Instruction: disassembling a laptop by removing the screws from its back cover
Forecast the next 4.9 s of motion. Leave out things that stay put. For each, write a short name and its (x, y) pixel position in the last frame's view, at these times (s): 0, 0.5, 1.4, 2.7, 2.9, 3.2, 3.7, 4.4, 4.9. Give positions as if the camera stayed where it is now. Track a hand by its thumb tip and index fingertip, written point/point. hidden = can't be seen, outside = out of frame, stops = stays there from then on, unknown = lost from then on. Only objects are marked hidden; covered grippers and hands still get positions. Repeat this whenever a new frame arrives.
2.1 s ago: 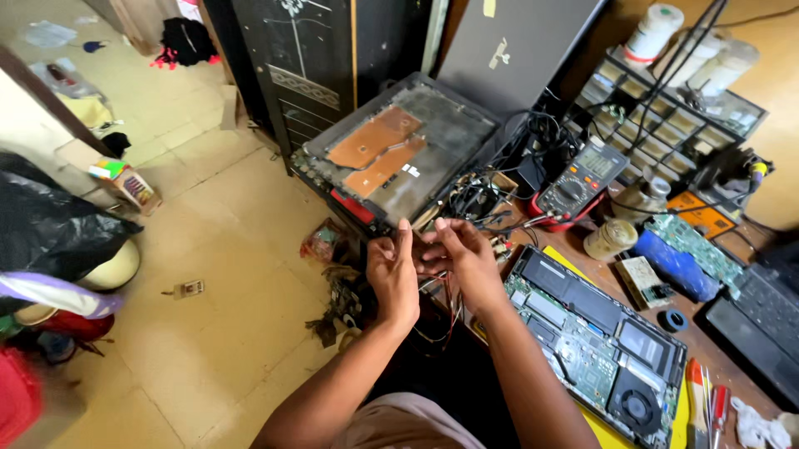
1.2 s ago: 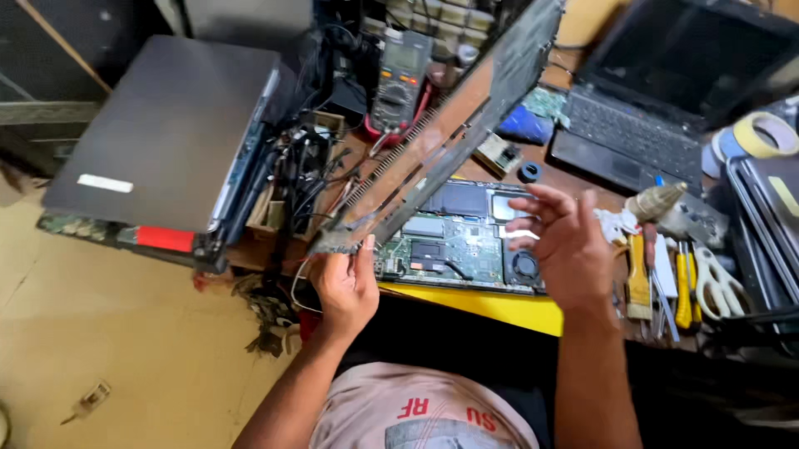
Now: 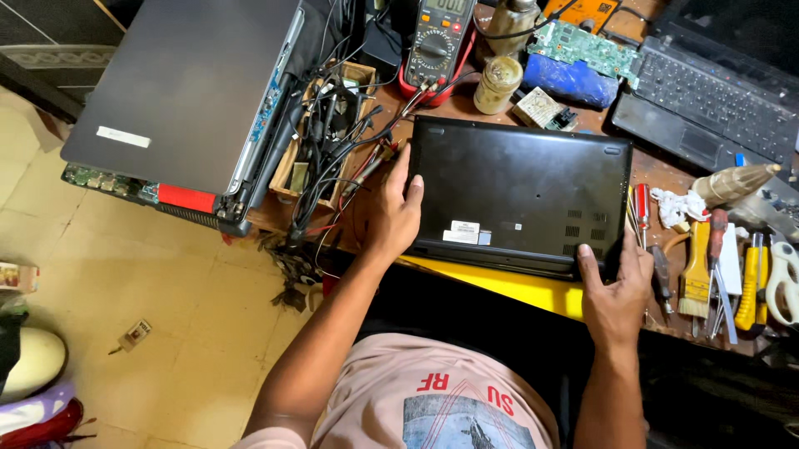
black laptop back cover: (518, 193) (513, 197) (509, 201) (599, 244) (606, 246) (604, 245) (652, 240) (685, 215) hidden
slim laptop body: (514, 206) (514, 206) (507, 208) (605, 232) (615, 233) (611, 233) (643, 231) (625, 202) (591, 228)
left hand: (417, 181)/(408, 144) (416, 182)/(407, 146) (421, 186)/(417, 153) (431, 171)/(454, 165) (438, 143)/(461, 168) (435, 139)/(463, 175) (614, 235)/(596, 193) (649, 213)/(621, 211) (758, 271)/(707, 255)
right hand: (582, 251)/(627, 225) (581, 254)/(619, 229) (585, 254)/(613, 229) (780, 264)/(735, 238) (792, 247)/(719, 251) (770, 243)/(712, 264) (770, 247)/(729, 262) (676, 240)/(694, 219) (777, 288)/(726, 264)

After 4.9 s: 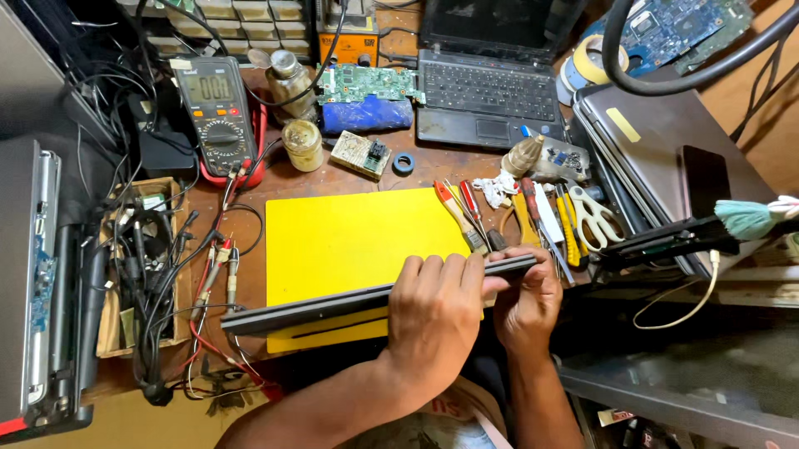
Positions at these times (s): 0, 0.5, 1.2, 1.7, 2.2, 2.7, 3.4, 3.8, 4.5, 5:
black laptop back cover: hidden hidden (355, 309) (395, 301) (346, 306) (382, 263) (371, 256) (377, 265) (402, 244) (386, 248)
slim laptop body: (381, 297) (390, 294) (382, 295) (370, 298) (383, 289) (381, 257) (371, 259) (383, 280) (380, 263) (372, 258)
left hand: (510, 278)/(477, 277) (413, 306)/(409, 279) (265, 321)/(254, 301) (217, 337)/(253, 293) (241, 323)/(263, 308) (234, 280)/(263, 295) (256, 255)/(268, 264) (265, 286)/(263, 257) (415, 278)/(403, 244) (393, 263)/(380, 234)
right hand: (540, 271)/(511, 256) (517, 284)/(502, 254) (326, 331)/(347, 271) (274, 323)/(306, 294) (338, 328)/(338, 284) (507, 249)/(480, 262) (471, 251)/(464, 266) (476, 300)/(504, 259) (430, 267)/(439, 240) (397, 256)/(399, 232)

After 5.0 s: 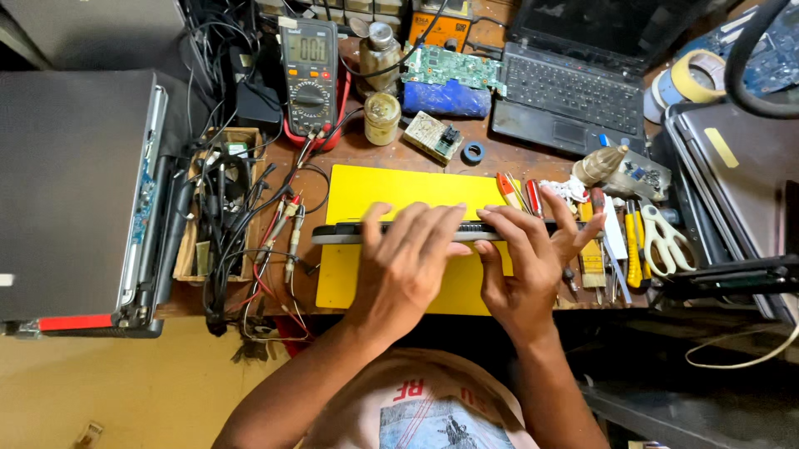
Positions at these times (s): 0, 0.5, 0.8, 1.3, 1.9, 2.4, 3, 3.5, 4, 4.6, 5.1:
black laptop back cover: (464, 226) (450, 226) (441, 227) (430, 258) (408, 243) stops
slim laptop body: (449, 232) (442, 236) (447, 244) (430, 263) (408, 246) stops
red-handled screwdriver: (534, 200) (534, 200) (534, 200) (534, 200) (534, 200) (534, 200) (534, 200) (534, 200) (534, 200) (534, 200) (578, 188)
small brush with red-tipped handle: (509, 193) (509, 193) (509, 193) (509, 193) (509, 193) (509, 193) (509, 193) (517, 199) (550, 205) (529, 201) (529, 201)
left hand: (469, 240)/(465, 209) (395, 249)/(378, 228) (342, 260)/(321, 205) (318, 270)/(317, 244) (317, 265)/(305, 234) (332, 264)/(321, 232) (323, 271)/(313, 240) (324, 269)/(315, 239) (327, 267)/(323, 235) (478, 276)/(493, 260) (481, 271)/(494, 259)
right hand: (474, 235)/(481, 211) (397, 246)/(404, 229) (581, 248)/(607, 215) (538, 290)/(527, 238) (491, 257)/(502, 220) (500, 255)/(508, 219) (491, 258)/(499, 219) (495, 238)/(510, 202) (499, 226)/(515, 199) (556, 265)/(568, 270) (582, 247)/(576, 234)

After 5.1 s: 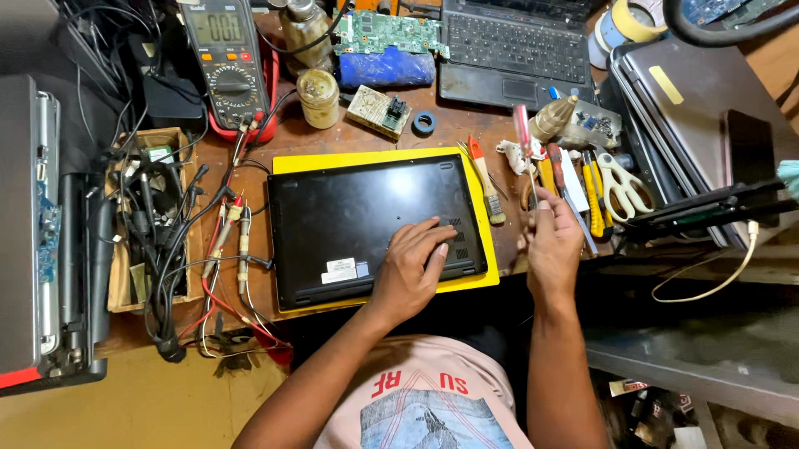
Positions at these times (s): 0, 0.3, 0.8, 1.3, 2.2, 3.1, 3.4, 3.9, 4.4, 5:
red-handled screwdriver: (526, 147) (535, 197) (514, 208) (511, 207) (502, 203) (510, 211) (510, 214) (509, 214) (508, 219) (507, 227)
left hand: (444, 248)/(455, 233) (414, 211)/(434, 203) (419, 222)/(422, 207) (416, 223)/(421, 206) (411, 218)/(416, 218) (413, 221)/(415, 213) (410, 223)/(413, 214) (403, 219)/(410, 212) (412, 222)/(410, 217) (387, 209)/(396, 217)
right hand: (542, 207)/(534, 194) (469, 208)/(463, 206) (462, 210)/(457, 205) (461, 210)/(456, 207) (462, 206)/(455, 215) (452, 214)/(448, 220) (450, 216)/(444, 221) (451, 214)/(445, 219) (447, 218)/(441, 223) (456, 219)/(450, 217)

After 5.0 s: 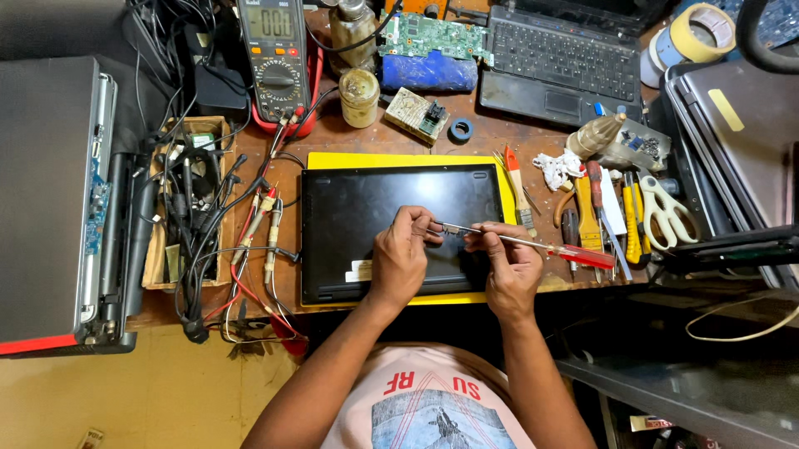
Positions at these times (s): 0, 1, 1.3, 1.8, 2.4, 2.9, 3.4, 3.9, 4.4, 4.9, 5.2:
red-handled screwdriver: (547, 247) (546, 232) (517, 223) (469, 191) (463, 180) (461, 175) (457, 175) (363, 140) (351, 132) stops
left hand: (422, 215)/(430, 224) (392, 221)/(397, 198) (392, 234)/(395, 218) (442, 218)/(429, 213) (447, 213)/(450, 201) (451, 213)/(450, 190) (443, 208)/(446, 195) (391, 187)/(407, 190) (366, 182)/(382, 177) stops
right hand: (491, 232)/(484, 229) (471, 227)/(466, 231) (459, 229)/(456, 230) (431, 210)/(452, 223) (442, 184)/(479, 182) (439, 176)/(483, 181) (430, 174)/(473, 179) (427, 210)/(437, 199) (414, 248)/(418, 246) (426, 221)/(427, 220) (423, 228)/(424, 226)

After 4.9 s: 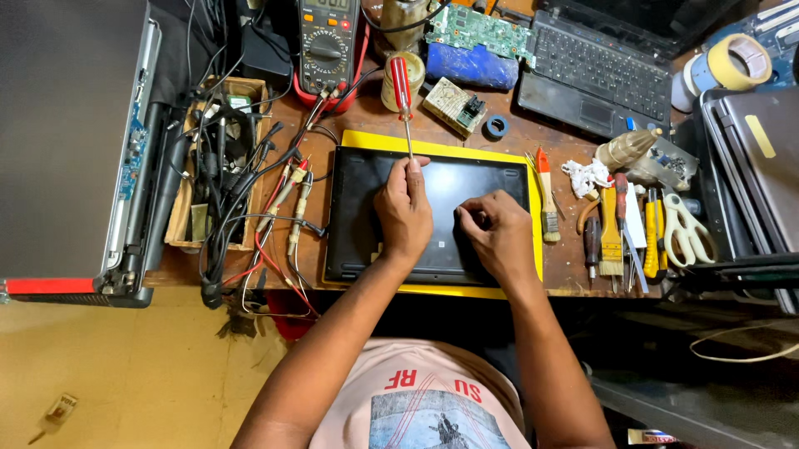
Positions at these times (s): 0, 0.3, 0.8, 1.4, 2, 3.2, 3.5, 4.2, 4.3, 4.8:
red-handled screwdriver: (406, 115) (406, 113) (410, 111) (412, 114) (412, 115) (546, 244) (542, 218) (544, 219) (547, 222) (552, 233)
left hand: (411, 164)/(425, 161) (413, 164)/(427, 161) (415, 160)/(430, 160) (418, 164)/(432, 162) (417, 164)/(431, 162) (487, 248)/(493, 235) (454, 228)/(455, 203) (455, 219)/(452, 211) (456, 219)/(452, 212) (442, 215)/(445, 219)
right hand: (460, 211)/(461, 210) (457, 217)/(457, 216) (468, 236)/(455, 213) (460, 231)/(454, 220) (460, 239)/(454, 212) (497, 233)/(486, 226) (503, 213)/(498, 207) (500, 215)/(496, 215) (500, 217)/(496, 217) (500, 224)/(498, 224)

